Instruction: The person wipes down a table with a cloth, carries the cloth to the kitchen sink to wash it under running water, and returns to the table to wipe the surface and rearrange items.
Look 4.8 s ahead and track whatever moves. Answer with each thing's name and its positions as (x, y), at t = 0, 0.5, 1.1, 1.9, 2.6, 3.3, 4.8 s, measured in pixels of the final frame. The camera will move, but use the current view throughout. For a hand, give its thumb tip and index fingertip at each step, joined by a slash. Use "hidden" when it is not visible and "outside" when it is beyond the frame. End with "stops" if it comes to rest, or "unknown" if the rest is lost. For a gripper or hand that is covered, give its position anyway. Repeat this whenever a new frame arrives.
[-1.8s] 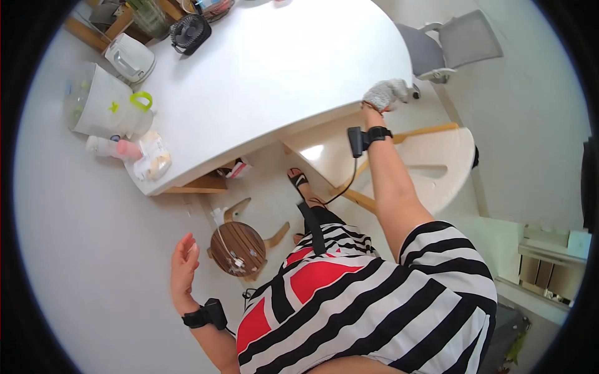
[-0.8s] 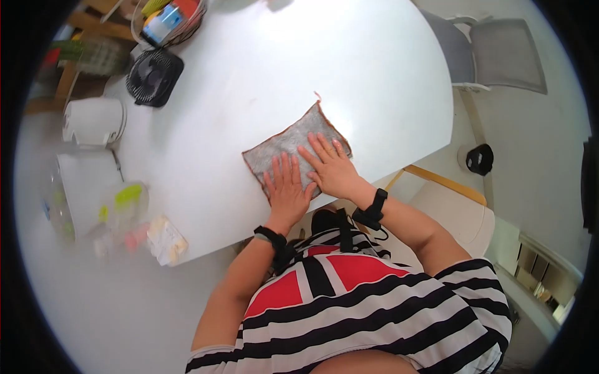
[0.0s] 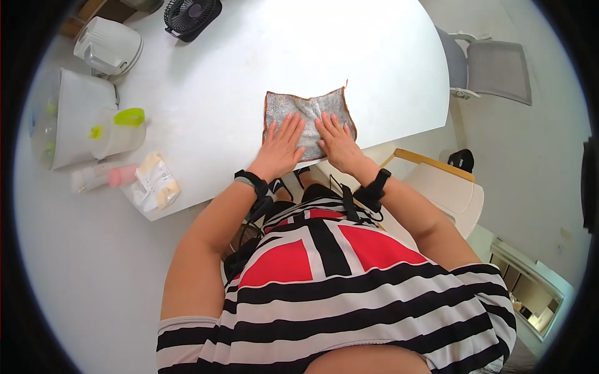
gray cloth with orange trim: (308, 122) (305, 87) (311, 122) (318, 116) (272, 73) (246, 91) (348, 77)
left hand: (304, 149)/(303, 121) (308, 107)/(300, 82) (315, 156)/(306, 128) (323, 149)/(316, 122) (282, 96)/(271, 73) (254, 121)/(242, 100) (345, 109)/(346, 82)
right hand: (321, 142)/(319, 119) (314, 96)/(309, 79) (321, 145)/(317, 123) (329, 137)/(325, 114) (280, 90)/(274, 68) (250, 116)/(239, 94) (349, 97)/(354, 77)

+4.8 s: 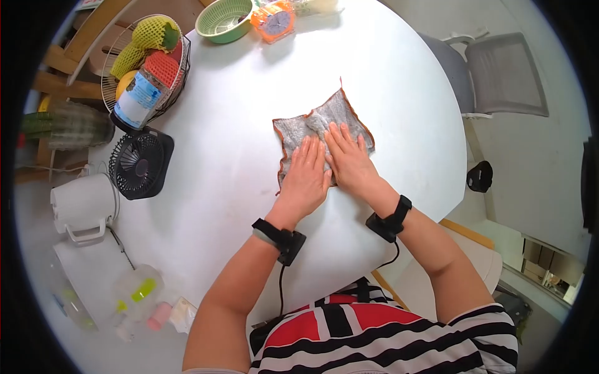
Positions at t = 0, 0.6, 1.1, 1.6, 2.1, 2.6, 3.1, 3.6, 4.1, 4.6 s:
gray cloth with orange trim: (322, 137) (309, 85) (318, 96) (321, 77) (352, 116) (380, 116) (374, 123) (374, 195) (411, 130) (426, 150)
left hand: (327, 172)/(320, 144) (309, 107)/(303, 83) (318, 117)/(314, 91) (314, 100)/(312, 73) (345, 147)/(347, 117) (373, 141)/(380, 112) (365, 151)/(369, 122) (359, 222)/(370, 198) (402, 156)/(409, 126) (414, 176)/(424, 151)
right hand: (328, 157)/(328, 133) (314, 100)/(314, 77) (322, 109)/(323, 85) (320, 90)/(324, 66) (349, 141)/(357, 116) (377, 131)/(385, 108) (368, 138)/(375, 117) (367, 212)/(379, 195) (406, 146)/(417, 127) (422, 166)/(433, 150)

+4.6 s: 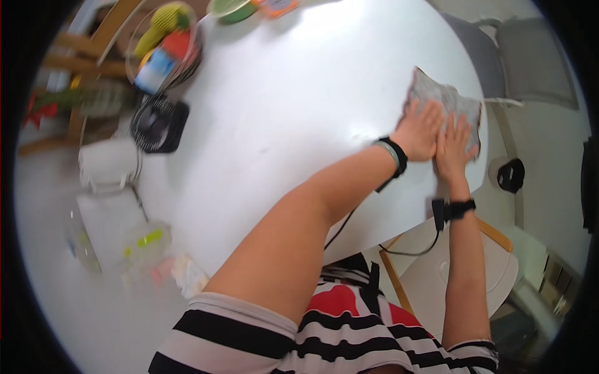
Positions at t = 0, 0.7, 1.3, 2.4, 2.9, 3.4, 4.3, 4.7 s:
gray cloth with orange trim: (444, 114) (274, 181) (255, 66) (262, 212) (254, 206) (182, 211) (202, 225) (187, 208)
left hand: (435, 142)/(441, 114) (280, 218)/(269, 189) (266, 90)/(251, 67) (282, 239)/(261, 218) (275, 231)/(251, 213) (198, 228)/(182, 218) (221, 240)/(202, 233) (210, 218)/(187, 211)
right hand: (442, 133)/(451, 115) (281, 203)/(280, 177) (262, 76)/(257, 59) (276, 227)/(264, 206) (271, 218)/(258, 198) (190, 220)/(181, 207) (214, 232)/(202, 219) (199, 213)/(186, 201)

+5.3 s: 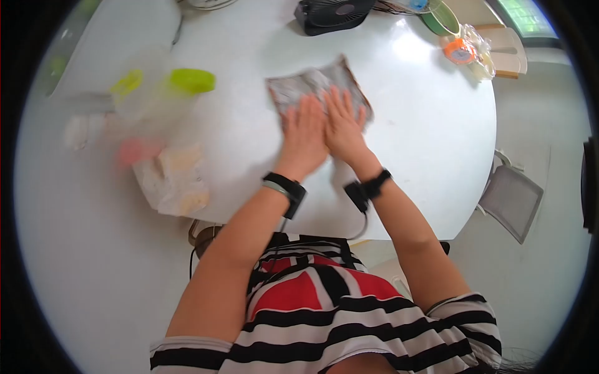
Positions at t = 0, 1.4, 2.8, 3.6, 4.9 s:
gray cloth with orange trim: (316, 95) (258, 148) (257, 140) (277, 176) (282, 180)
clear pitcher with green handle: (152, 88) (152, 88) (152, 88) (152, 88) outside
left hand: (324, 134)/(318, 104) (248, 188)/(230, 163) (284, 208)/(248, 171) (183, 238)/(152, 219) outside
right hand: (325, 120)/(326, 94) (257, 176)/(246, 148) (256, 174)/(243, 152) (253, 220)/(258, 179) (266, 209)/(270, 163)

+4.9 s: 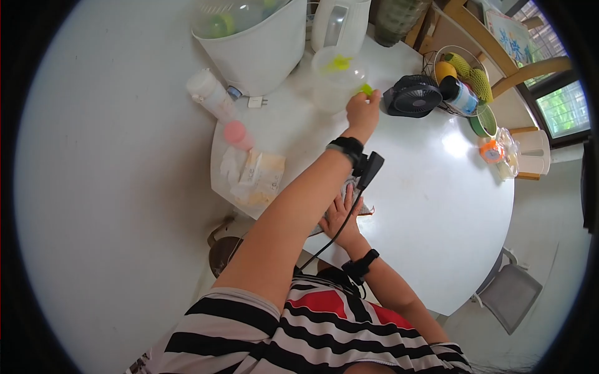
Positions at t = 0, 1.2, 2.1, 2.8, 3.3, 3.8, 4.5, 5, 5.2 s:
gray cloth with orange trim: (348, 194) (348, 194) (348, 194) (348, 194) (348, 194) (348, 194) (348, 194) (331, 193) (332, 198)
small pink bottle: (238, 135) (238, 135) (238, 135) (238, 135) (231, 138) (335, 116) stops
pack of face tissues: (261, 177) (261, 177) (261, 177) (261, 177) (261, 177) (261, 177) (255, 181) (270, 162) (335, 151)
small white charger plug: (256, 102) (234, 128) (204, 268) hidden hidden hidden hidden hidden hidden
left hand: (377, 91)/(371, 101) (255, 119)/(238, 124) (213, 267)/(208, 266) (220, 254)/(217, 253) (242, 151)/(224, 137) (343, 129)/(327, 111) (259, 195)/(235, 162) (273, 169)/(256, 152) (335, 157)/(320, 136)
right hand: (315, 219)/(330, 190) (304, 234)/(319, 206) (303, 240)/(315, 217) (298, 231)/(311, 207) (305, 229)/(320, 202) (308, 229)/(323, 201) (310, 222)/(324, 197) (322, 211)/(329, 190) (324, 214)/(327, 197)

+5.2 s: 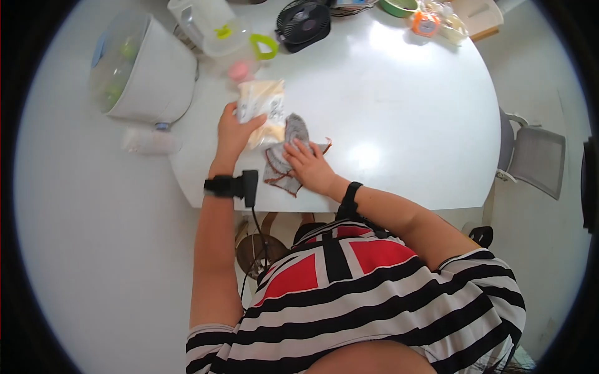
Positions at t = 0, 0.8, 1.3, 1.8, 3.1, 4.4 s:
gray cloth with orange trim: (292, 154) (279, 160) (235, 106) (273, 144) (234, 116) (276, 188)
pack of face tissues: (261, 111) (297, 105) stops
left hand: (263, 117)/(244, 107) (262, 189)/(255, 178) (226, 139)/(214, 123) (254, 177)/(248, 158) (230, 149)/(219, 136) (193, 160)/(169, 167)
right hand: (292, 173)/(286, 155) (264, 182)/(252, 159) (223, 126)/(216, 108) (261, 168)/(256, 145) (227, 137)/(217, 123) (270, 217)/(257, 193)

